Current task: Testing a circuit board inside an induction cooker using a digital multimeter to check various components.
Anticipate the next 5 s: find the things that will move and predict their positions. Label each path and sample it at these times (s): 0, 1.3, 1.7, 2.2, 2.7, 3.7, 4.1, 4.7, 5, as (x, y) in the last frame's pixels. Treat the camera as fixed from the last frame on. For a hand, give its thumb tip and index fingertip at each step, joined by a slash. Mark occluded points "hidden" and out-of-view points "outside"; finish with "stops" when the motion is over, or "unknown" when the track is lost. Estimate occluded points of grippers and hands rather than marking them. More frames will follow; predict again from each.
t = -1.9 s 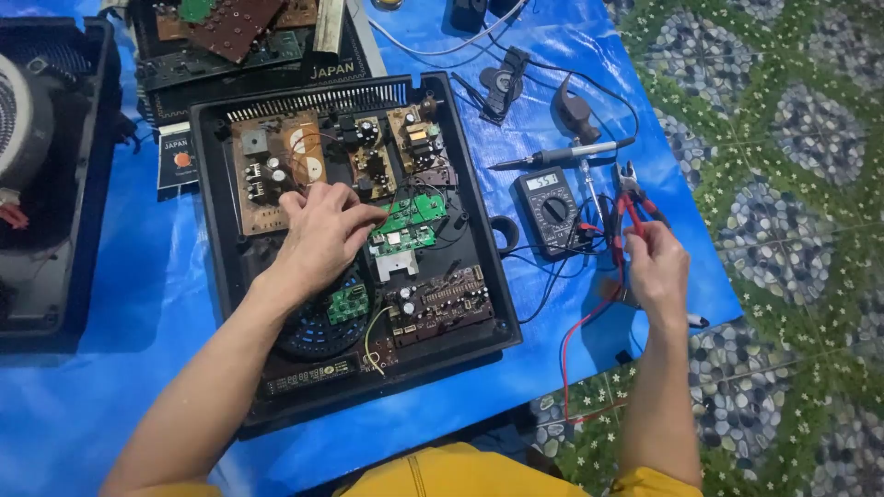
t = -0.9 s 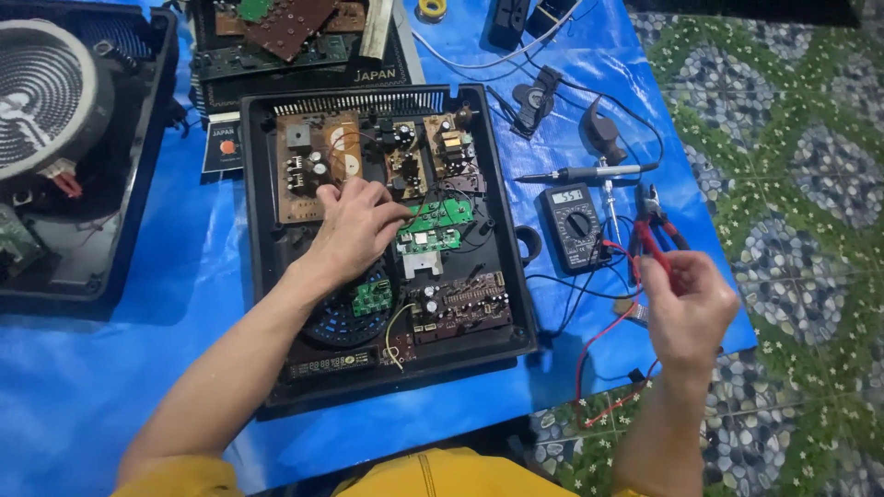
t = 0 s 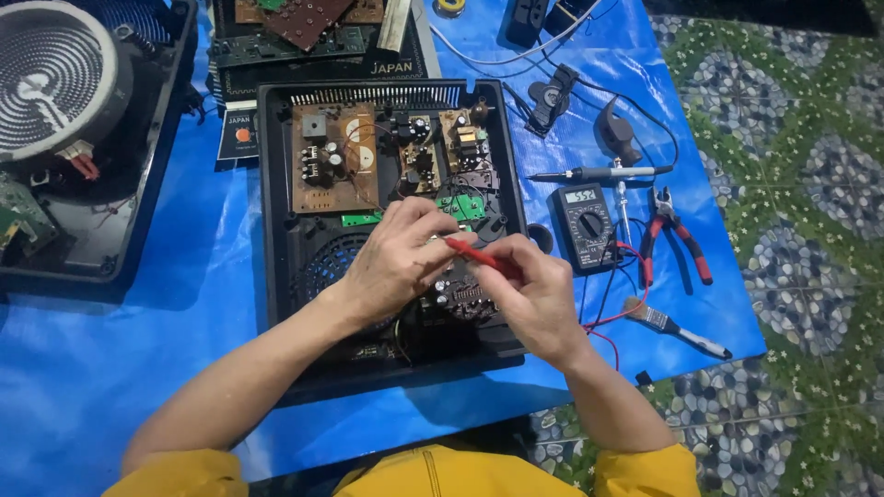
red multimeter probe: (475, 255) (665, 159) (610, 176) (516, 189) (495, 189) (482, 218) (456, 238) stops
black multimeter probe: hidden (435, 234) (381, 236) (359, 229) (323, 215) (349, 252) (360, 256) stops
left hand: (463, 249)/(469, 240) (435, 233)/(444, 219) (411, 228)/(412, 218) (378, 226)/(372, 221) (335, 213)/(337, 205) (370, 248)/(378, 240) (378, 257)/(385, 246) stops
right hand: (477, 269)/(475, 261) (715, 158)/(669, 141) (631, 165)/(605, 155) (516, 177)/(501, 174) (490, 178)/(480, 176) (476, 216)/(470, 214) (450, 238)/(446, 232) stops

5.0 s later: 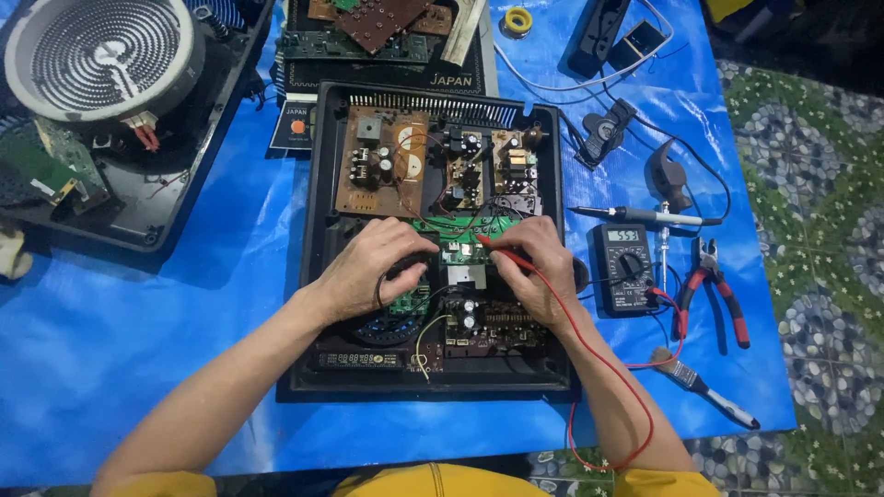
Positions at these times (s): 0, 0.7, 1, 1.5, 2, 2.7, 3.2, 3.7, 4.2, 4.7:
red multimeter probe: (500, 250) (502, 252) (503, 251) (501, 253) (504, 256) (506, 253) (506, 253) (512, 251) (492, 340) (457, 494)
right hand: (494, 251)/(492, 242) (492, 251)/(491, 244) (492, 251)/(490, 244) (492, 254)/(490, 246) (497, 252)/(494, 248) (497, 250)/(495, 247) (500, 249)/(497, 245) (504, 247)/(503, 245) (453, 471)/(461, 473) (545, 477)/outside

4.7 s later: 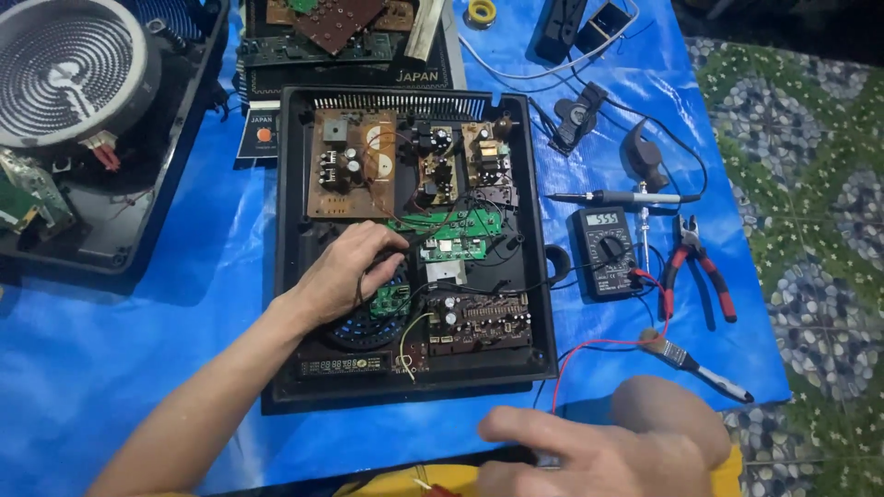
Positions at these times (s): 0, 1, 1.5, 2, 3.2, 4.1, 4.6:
red multimeter probe: (439, 490) (501, 475) (516, 230) (500, 243) stops
right hand: (526, 466)/(535, 489) (569, 465)/(553, 429) (510, 227)/(507, 221) (493, 239)/(493, 237) stops

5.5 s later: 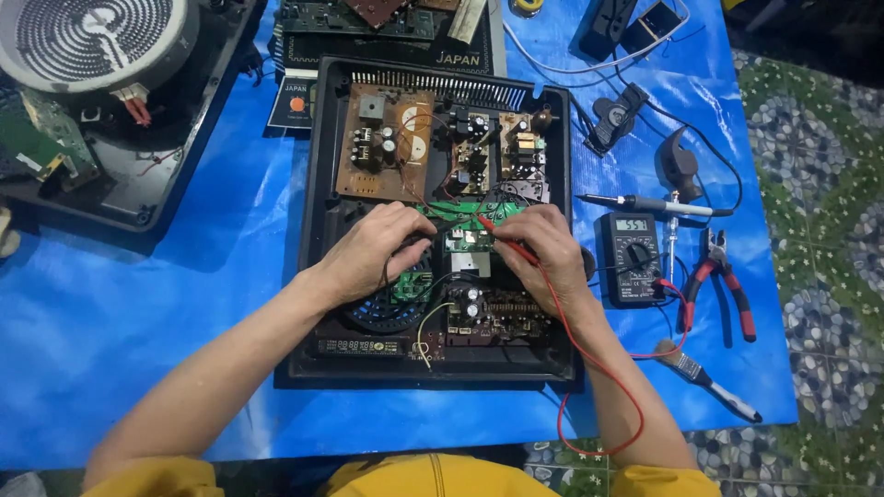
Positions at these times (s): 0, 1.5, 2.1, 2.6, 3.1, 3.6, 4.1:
red multimeter probe: (506, 239) (504, 242) (504, 241) (504, 243) (504, 242) (529, 228) (533, 236)
right hand: (494, 242)/(492, 230) (498, 243)/(495, 239) (496, 242)/(494, 237) (497, 243)/(494, 239) (495, 243)/(494, 239) (519, 231)/(519, 220) (524, 229)/(524, 226)

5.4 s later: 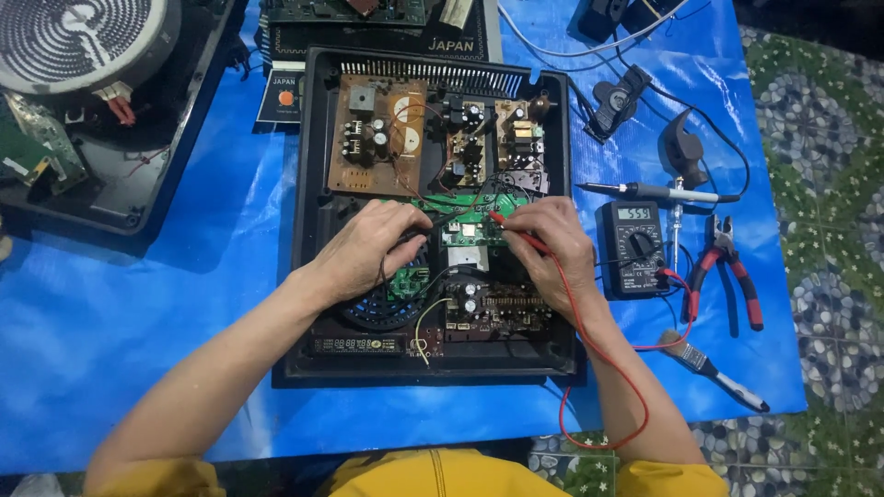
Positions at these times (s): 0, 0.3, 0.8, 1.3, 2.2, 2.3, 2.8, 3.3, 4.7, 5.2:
black multimeter probe: (414, 232) (415, 230) (415, 231) (408, 233) (432, 239) stops
left hand: (421, 240)/(426, 226) (422, 240)/(426, 226) (422, 240)/(425, 226) (421, 237)/(426, 225) (444, 245)/(447, 234) (444, 244)/(447, 234) (443, 241)/(452, 226) stops

